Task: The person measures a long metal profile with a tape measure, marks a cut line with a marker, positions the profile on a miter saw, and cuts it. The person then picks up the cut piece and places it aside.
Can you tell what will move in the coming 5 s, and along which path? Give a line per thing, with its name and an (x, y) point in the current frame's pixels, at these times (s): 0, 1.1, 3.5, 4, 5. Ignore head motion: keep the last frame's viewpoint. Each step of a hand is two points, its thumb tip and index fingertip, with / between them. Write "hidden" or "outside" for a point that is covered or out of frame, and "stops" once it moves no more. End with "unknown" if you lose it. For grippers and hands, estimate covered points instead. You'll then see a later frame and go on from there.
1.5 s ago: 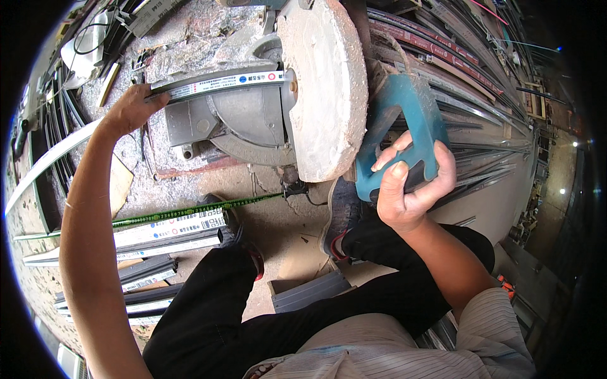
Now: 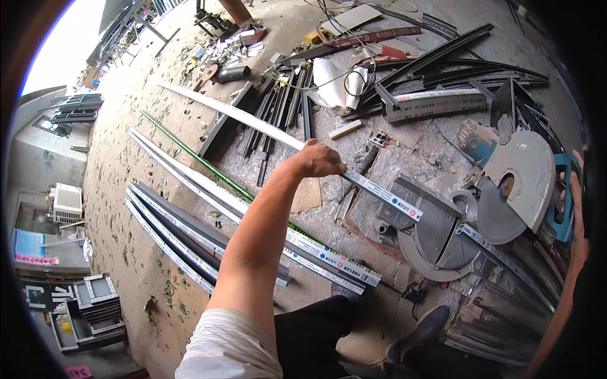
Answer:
long metal profile with printed white film: (294, 143) (292, 136) (302, 85) (321, 89) (316, 93)
teal and gray miter saw: (514, 189) (513, 183) hidden (516, 174) (515, 174)
left hand: (343, 170)/(333, 173) (330, 142)/(332, 148) (338, 87)/(342, 92) (355, 92)/(356, 97) (346, 113)/(346, 117)

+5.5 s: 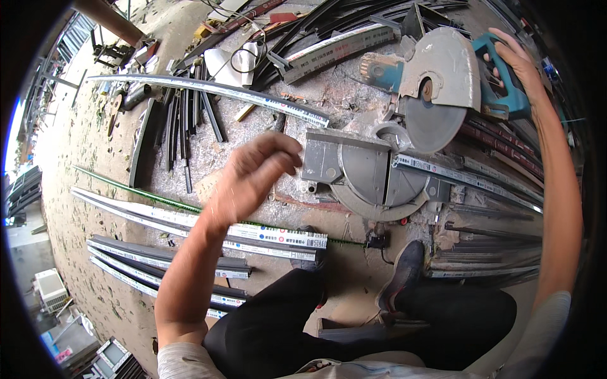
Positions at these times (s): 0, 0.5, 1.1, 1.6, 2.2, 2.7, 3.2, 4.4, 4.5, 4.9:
teal and gray miter saw: (438, 87) (426, 80) stops
black tape measure with green blade: (377, 241) (377, 241) (377, 241) (377, 238) (371, 241) (379, 263) (392, 304) (416, 304) (418, 310) (434, 319)
right hand: (495, 43)/(486, 30) (483, 33)/(477, 23) (507, 64)/(497, 60) (378, 238)/(390, 223) (364, 246)/(372, 226) (369, 251)/(372, 235) (395, 251)/(397, 235) (413, 255)/(415, 240) (417, 262)/(420, 244) (430, 271)/(428, 260)

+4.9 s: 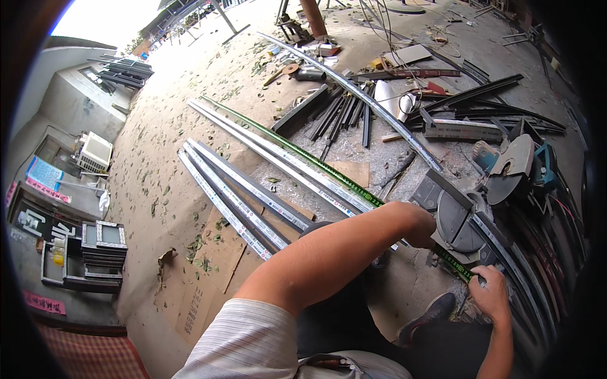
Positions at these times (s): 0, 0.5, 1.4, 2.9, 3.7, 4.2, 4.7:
black tape measure with green blade: (480, 280) (502, 280) (494, 278) (493, 279) (495, 281) (494, 281) (488, 280)
left hand: (430, 246)/(416, 238) (428, 229)/(415, 224) (425, 221)/(418, 217) (422, 216)/(411, 210) (420, 215)/(407, 211) (421, 215)/(410, 211) (427, 218)/(419, 214)
right hand: (474, 278)/(474, 273) (485, 280)/(484, 273) (492, 274)/(490, 265) (493, 277)/(491, 264) (493, 280)/(491, 266) (491, 278)/(489, 265) (488, 278)/(486, 264)

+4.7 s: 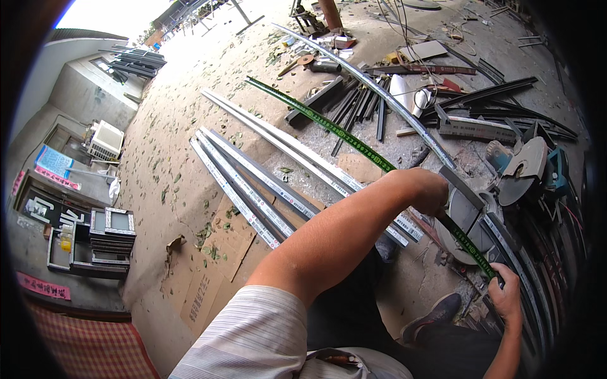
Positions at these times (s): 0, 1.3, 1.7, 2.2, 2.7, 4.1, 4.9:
black tape measure with green blade: (500, 280) (493, 278) (487, 278) (484, 281) (481, 282) stops
left hand: (440, 215)/(432, 210) (445, 225)/(438, 220) (449, 240)/(446, 236) (444, 236)/(445, 237) (441, 239)/(445, 242) (443, 246)/(447, 246) (445, 243)/(442, 240)
right hand: (495, 281)/(494, 266) (490, 279)/(488, 265) (483, 280)/(481, 267) (479, 280)/(477, 267) (476, 282)/(475, 268) stops

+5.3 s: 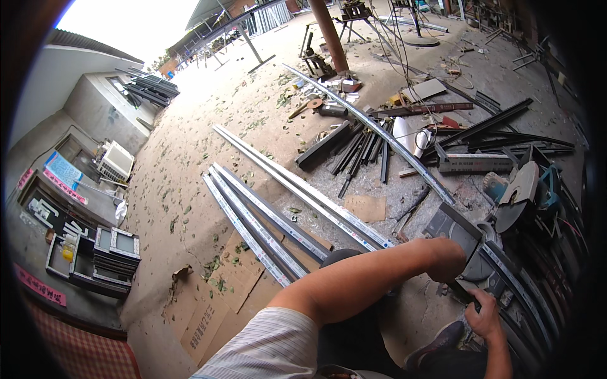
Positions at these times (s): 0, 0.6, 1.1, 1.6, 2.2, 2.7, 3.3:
black tape measure with green blade: (476, 304) (473, 305) (472, 302) (462, 304) (442, 307) (428, 307) (432, 304)
left hand: (443, 278)/(444, 277) (448, 290)/(453, 288) (444, 293)/(448, 284) (445, 290)/(447, 280) (445, 294)/(448, 281) (444, 290)/(447, 279) (453, 283)/(454, 270)
right hand: (472, 306)/(470, 293) (469, 307)/(466, 293) (467, 306)/(466, 292) (456, 308)/(460, 294) (435, 309)/(441, 301) (422, 308)/(428, 300) (423, 310)/(428, 301)

